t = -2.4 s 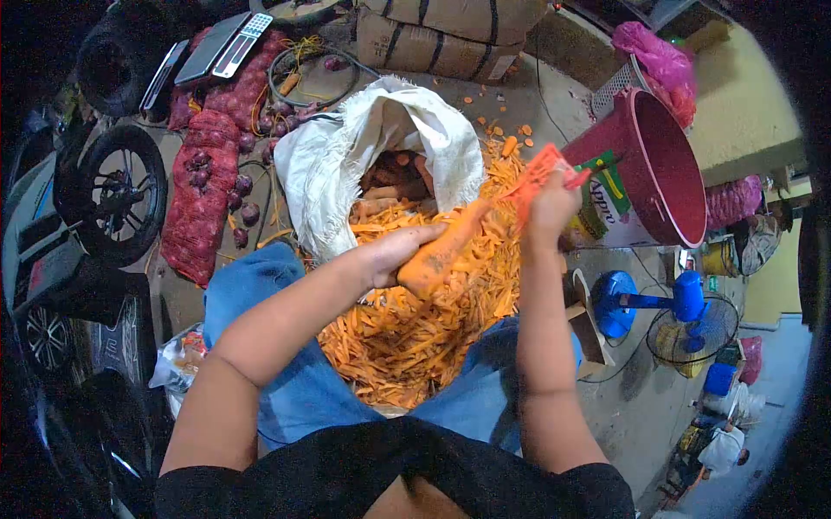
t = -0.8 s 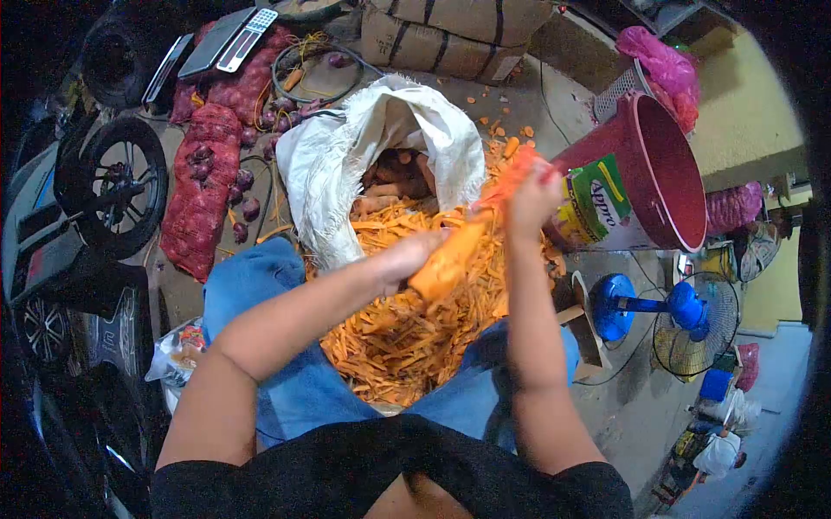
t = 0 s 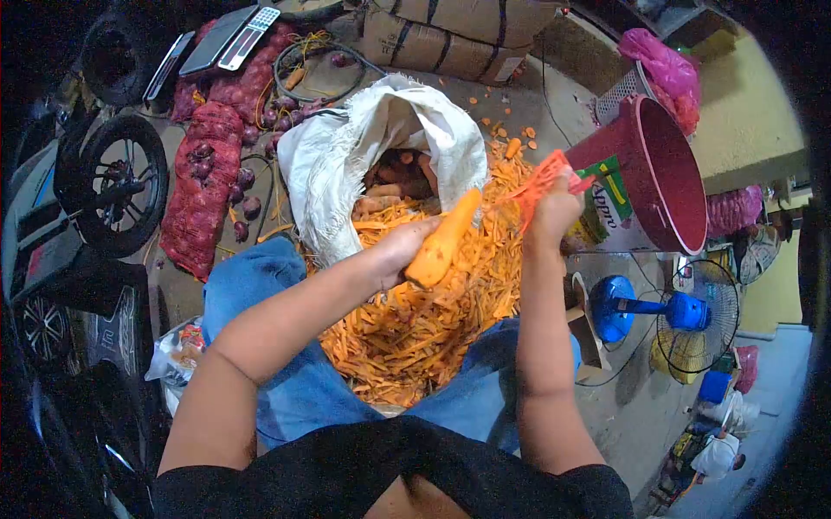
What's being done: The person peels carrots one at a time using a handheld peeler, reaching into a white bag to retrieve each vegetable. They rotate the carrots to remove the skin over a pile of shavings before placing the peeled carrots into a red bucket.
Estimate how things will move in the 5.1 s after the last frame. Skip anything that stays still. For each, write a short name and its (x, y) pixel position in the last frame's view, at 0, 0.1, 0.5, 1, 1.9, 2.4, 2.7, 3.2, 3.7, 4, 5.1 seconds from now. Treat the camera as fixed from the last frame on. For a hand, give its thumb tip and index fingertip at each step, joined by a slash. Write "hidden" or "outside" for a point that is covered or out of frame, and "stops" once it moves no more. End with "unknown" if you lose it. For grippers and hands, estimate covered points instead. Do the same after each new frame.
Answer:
large tapered orange carrot: (443, 240) (440, 230) (453, 249) (432, 237) (436, 249) (437, 224) (457, 269) (456, 270) (449, 262) (439, 238) (443, 241)
orange plastic peeler: (539, 186) (484, 200) (519, 187) (571, 196) (443, 220) (467, 212) (550, 189) (537, 182) (508, 188) (472, 214) (498, 204)
small red-handled knife: (584, 180) (543, 181) (571, 179) (615, 199) (495, 192) (532, 190) (597, 189) (581, 180) (558, 179) (538, 190) (567, 186)
left hand: (441, 222)/(461, 236) (434, 216)/(456, 228) (449, 226)/(467, 244) (430, 215)/(447, 236) (434, 213)/(457, 226) (430, 210)/(452, 224) (451, 238)/(467, 257) (453, 241)/(466, 271) (448, 228)/(464, 258) (432, 215)/(456, 234) (441, 220)/(462, 235)
right hand: (563, 170)/(551, 173) (521, 171)/(509, 176) (552, 168)/(544, 173) (592, 186)/(582, 187) (477, 180)/(473, 184) (511, 176)/(501, 181) (576, 174)/(564, 172) (560, 170)/(552, 173) (543, 167)/(536, 173) (509, 182)/(499, 187) (539, 172)/(525, 177)

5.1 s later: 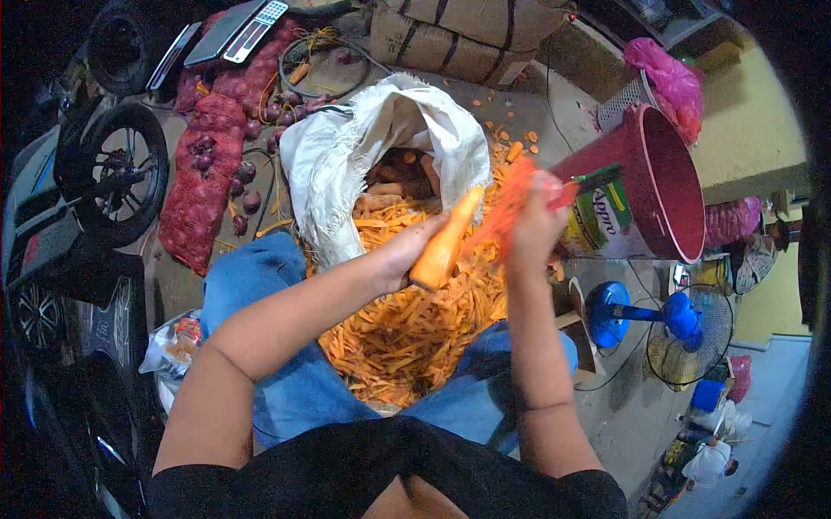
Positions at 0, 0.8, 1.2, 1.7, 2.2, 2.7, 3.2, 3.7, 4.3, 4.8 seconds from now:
large tapered orange carrot: (447, 241) (458, 255) (461, 233) (432, 204) (459, 221) (454, 205) (451, 209) (458, 211) (441, 211) (427, 176)
orange plastic peeler: (504, 206) (493, 202) (555, 199) (465, 244) (443, 282) (479, 241) (469, 243) (474, 244) (467, 235) (479, 222)
small red-handled knife: (573, 191) (550, 187) (601, 185) (476, 204) (493, 190) (509, 178) (488, 184) (495, 186) (495, 184) (508, 185)
left hand: (446, 220)/(466, 236) (456, 218)/(476, 232) (463, 244)/(461, 235) (430, 222)/(422, 199) (478, 247)/(468, 215) (443, 209)/(446, 188) (419, 217)/(464, 195) (426, 217)/(469, 199) (442, 243)/(440, 198) (409, 211)/(429, 161)
right hand: (546, 176)/(532, 181) (534, 174)/(524, 179) (577, 177)/(565, 182) (470, 211)/(474, 215) (425, 243)/(420, 231) (485, 189)/(464, 189) (470, 194)/(454, 196) (477, 194)/(462, 195) (476, 185)/(472, 191) (491, 183)/(488, 193)

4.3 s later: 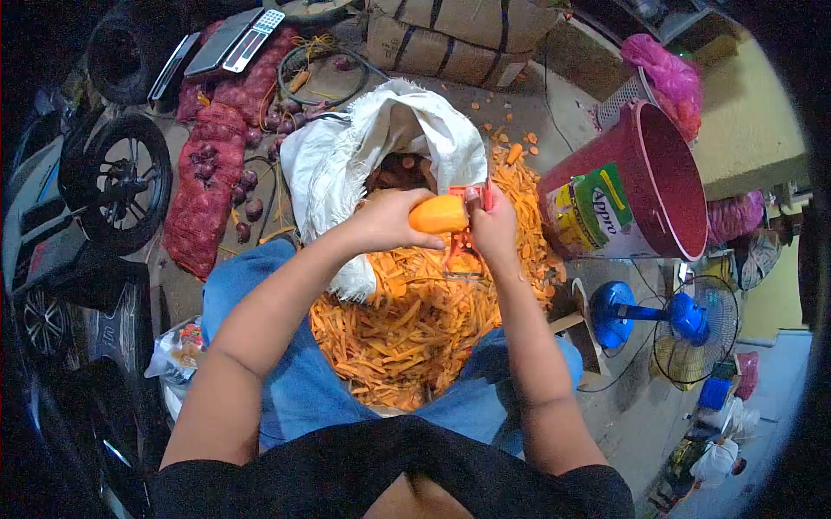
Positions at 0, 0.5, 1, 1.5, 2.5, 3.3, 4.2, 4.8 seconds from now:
large tapered orange carrot: (434, 215) (418, 181) (409, 161) (398, 157) (422, 189) (428, 230) (676, 176) hidden
orange plastic peeler: (461, 239) (473, 226) (438, 255) (457, 245) (455, 246) (457, 265) (629, 224) (540, 216)
small red-handled knife: (488, 187) (501, 187) (465, 197) (498, 193) (456, 206) (475, 197) (660, 234) (584, 180)
left hand: (435, 247)/(434, 203) (401, 216)/(421, 166) (402, 202)/(413, 136) (398, 185)/(398, 129) (423, 212)/(424, 178) (424, 263)/(439, 226) (405, 219)/(400, 191) (384, 216)/(384, 217)
right hand: (469, 189)/(466, 194) (483, 186)/(481, 196) (435, 216)/(432, 215) (459, 202)/(448, 206) (454, 214)/(458, 212) (452, 207)/(442, 213) (656, 207)/(643, 191) (560, 180)/(545, 181)

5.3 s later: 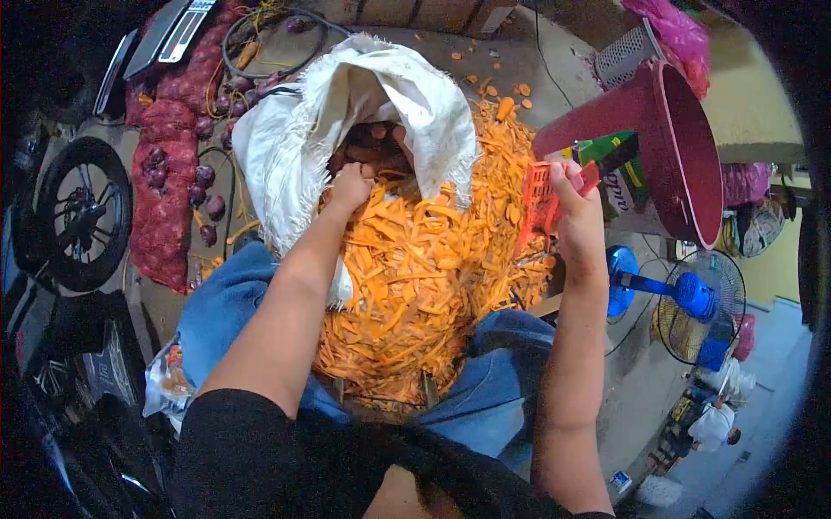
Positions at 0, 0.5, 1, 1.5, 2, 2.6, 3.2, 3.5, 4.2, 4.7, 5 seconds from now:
thick carrot with greenish top: hidden (377, 168) (379, 151) (403, 266) (407, 300) (430, 341) (406, 313) (429, 343) (415, 311) (430, 317) (407, 312)
orange plastic peeler: (538, 205) (527, 209) (549, 214) (549, 296) (492, 258) (517, 216) (423, 282) (571, 206) (561, 210) (563, 204) (434, 281)
small red-handled knife: (596, 169) (578, 170) (612, 174) (620, 249) (567, 214) (579, 196) (494, 231) (624, 207) (623, 212) (619, 208) (532, 236)
left hand: (371, 181)/(359, 168) (369, 179)/(353, 167) (356, 152)/(354, 123) (382, 215)/(426, 229) (387, 248)/(438, 270) (441, 300)/(463, 319) (398, 240)/(436, 255) (433, 295)/(448, 306) (419, 273)/(448, 291) (429, 283)/(452, 299) (414, 257)/(445, 275)
right hand: (557, 166)/(548, 169) (541, 168)/(536, 181) (567, 174)/(575, 195) (589, 247)/(575, 246) (514, 205)/(501, 215) (549, 192)/(547, 199) (459, 230)/(456, 233) (595, 185)/(588, 191) (585, 192)/(573, 196) (590, 187)/(585, 194) (495, 227)/(486, 224)

